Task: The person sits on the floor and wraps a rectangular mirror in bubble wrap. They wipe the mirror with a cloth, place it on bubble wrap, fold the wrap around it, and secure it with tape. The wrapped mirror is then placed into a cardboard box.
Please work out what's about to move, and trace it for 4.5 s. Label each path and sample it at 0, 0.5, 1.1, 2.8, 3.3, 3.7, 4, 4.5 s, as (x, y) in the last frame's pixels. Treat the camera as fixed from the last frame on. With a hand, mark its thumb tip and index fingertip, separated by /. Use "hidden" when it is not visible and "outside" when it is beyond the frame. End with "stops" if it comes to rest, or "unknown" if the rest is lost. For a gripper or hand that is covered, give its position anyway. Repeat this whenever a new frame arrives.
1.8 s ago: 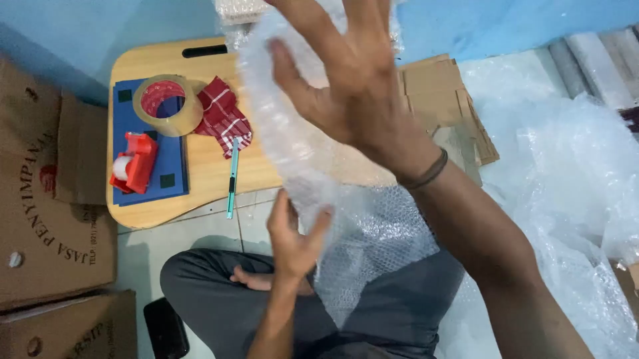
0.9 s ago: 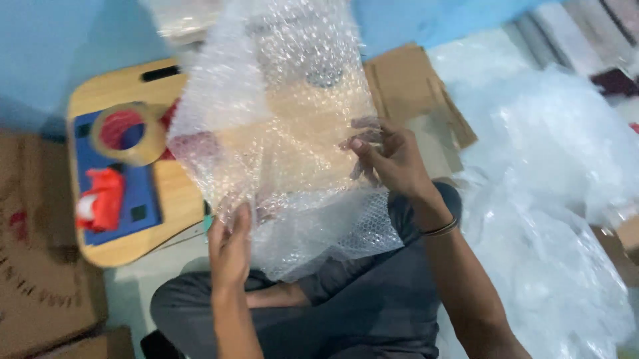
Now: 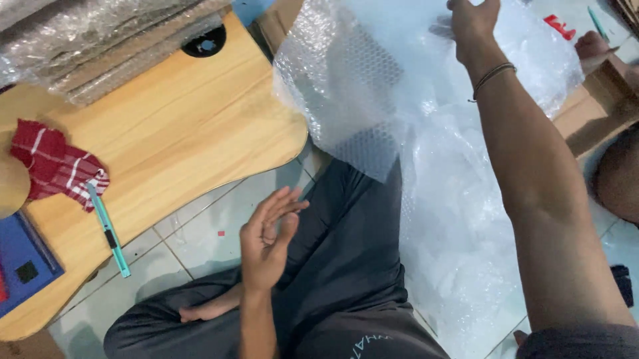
clear bubble wrap sheet: (384, 80) (360, 57) (360, 57) (360, 57) hidden hidden hidden hidden
long bubble wrap sheet: (459, 219) (469, 214) (396, 177) (359, 178) (460, 196) stops
clear bubble wrap sheet: hidden hidden hidden hidden hidden (570, 140) (385, 191) (354, 213)
left hand: (296, 219)/(288, 189) (405, 204)/(399, 187) (282, 182)/(282, 160) (204, 151)/(186, 103) (476, 179)/(456, 125) (524, 219)/(450, 132) (284, 169)/(343, 116) (271, 221)/(267, 156)
right hand: outside (442, 167)/(454, 112) (460, 176)/(447, 155) unknown

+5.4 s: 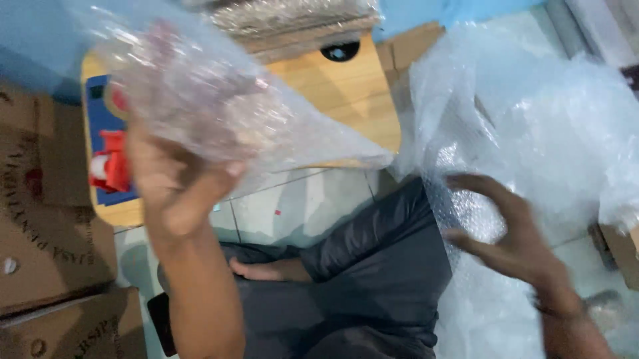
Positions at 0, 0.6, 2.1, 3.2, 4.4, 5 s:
clear bubble wrap sheet: (220, 110) (332, 163) (312, 88) (310, 105) (313, 115) (311, 118)
left hand: (236, 166)/(164, 67) (401, 199)/(414, 134) (239, 77)/(237, 81) (309, 138)/(283, 104) (307, 140)/(299, 111) (279, 152)/(255, 127)
right hand: (448, 238)/(457, 183) (440, 114)/(374, 86) (306, 112)/(304, 74) (336, 128)/(343, 96) (321, 143)/(318, 104) (329, 138)/(331, 112)

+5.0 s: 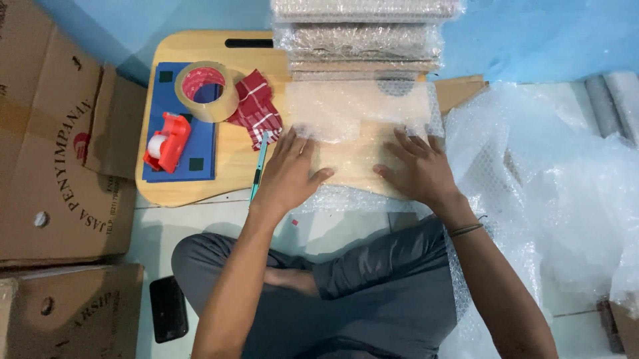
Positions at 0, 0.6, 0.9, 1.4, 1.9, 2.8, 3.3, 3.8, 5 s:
red tape dispenser: (168, 143) (168, 142) (179, 121) (236, 101) (244, 104) stops
roll of clear packing tape: (207, 91) (207, 91) (206, 85) (231, 60) (250, 59) stops
red checked cloth: (257, 109) (257, 109) (257, 109) (264, 91) (273, 89) stops
rectangular mirror with blue back: (181, 123) (181, 123) (181, 123) (181, 123) (188, 121) (205, 100) (365, 182) (364, 150) (350, 161)
left hand: (332, 173)/(312, 144) (190, 156)/(143, 132) (194, 136)/(171, 124) (252, 114)/(221, 98) (215, 150)/(152, 125) (230, 150)/(183, 113) (332, 230)/(340, 182) (299, 151)/(309, 157) (308, 165)/(290, 145)
right hand: (378, 169)/(385, 145) (365, 169)/(377, 175) (344, 189)/(355, 195) (349, 203)/(358, 209) (370, 208)/(376, 211) (406, 183)/(410, 187) (422, 162)/(426, 157) (420, 160)/(418, 167) (398, 167)/(412, 160)

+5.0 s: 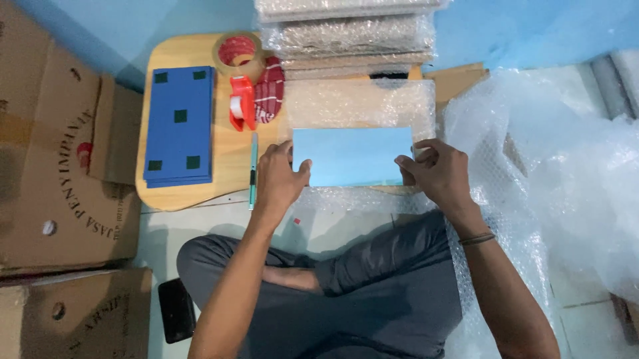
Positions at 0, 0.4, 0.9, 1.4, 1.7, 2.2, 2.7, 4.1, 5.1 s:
red tape dispenser: (242, 103) (237, 99) (225, 139) stops
red checked cloth: (270, 90) (270, 90) (279, 73) (258, 60) (275, 55) (329, 141) (378, 128) (322, 140) (367, 130)
left hand: (309, 162)/(291, 144) (273, 106)/(272, 86) (272, 81)/(274, 71) (230, 42)/(231, 33) (256, 54)/(254, 29) (330, 166)/(323, 152) (384, 158)/(375, 139) (323, 166)/(316, 147) (367, 157)/(363, 136)
right hand: (399, 159)/(414, 151) (400, 159)/(412, 151) (404, 160)/(414, 154) (404, 164)/(415, 157) (402, 164)/(413, 157) (410, 163)/(411, 153) (407, 167)/(409, 157) (409, 167)/(410, 152) (414, 182)/(437, 173)

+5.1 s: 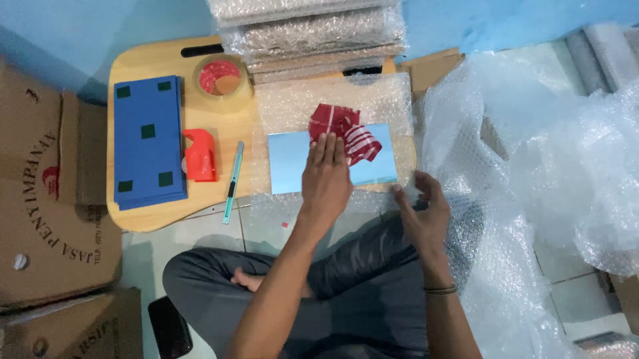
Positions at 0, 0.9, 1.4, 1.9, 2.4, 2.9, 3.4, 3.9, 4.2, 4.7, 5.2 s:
red checked cloth: (343, 134) (300, 145) (399, 157) (302, 152) (365, 132) (337, 155) (381, 136) (372, 168) (298, 158) (356, 129) (349, 165)
left hand: (346, 161)/(340, 139) (303, 170)/(297, 152) (389, 183)/(391, 162) (301, 175)/(301, 161) (355, 161)/(357, 144) (329, 178)/(333, 161) (373, 162)/(372, 149) (361, 191)/(365, 175) (294, 184)/(294, 166) (353, 160)/(352, 147) (339, 189)/(343, 174)
right hand: (395, 183)/(418, 171) (394, 185)/(411, 178) (397, 190)/(407, 184) (395, 190)/(409, 185) (391, 190)/(406, 186) (387, 188)/(403, 185) (391, 189)/(409, 183) stops

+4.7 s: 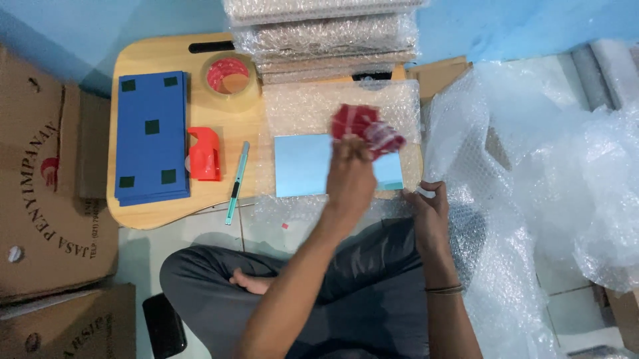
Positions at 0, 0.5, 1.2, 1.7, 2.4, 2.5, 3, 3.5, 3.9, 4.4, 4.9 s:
red checked cloth: (365, 131) (359, 167) (373, 171) (395, 138) (297, 132) (301, 137) (320, 168) (401, 160) (387, 147) (304, 140) (314, 171)
left hand: (361, 162)/(360, 149) (348, 192)/(352, 176) (368, 202)/(367, 184) (386, 162)/(387, 146) (293, 160)/(293, 143) (300, 169)/(297, 148) (324, 197)/(321, 176) (391, 181)/(393, 166) (375, 168)/(379, 152) (305, 166)/(303, 149) (314, 199)/(312, 180)

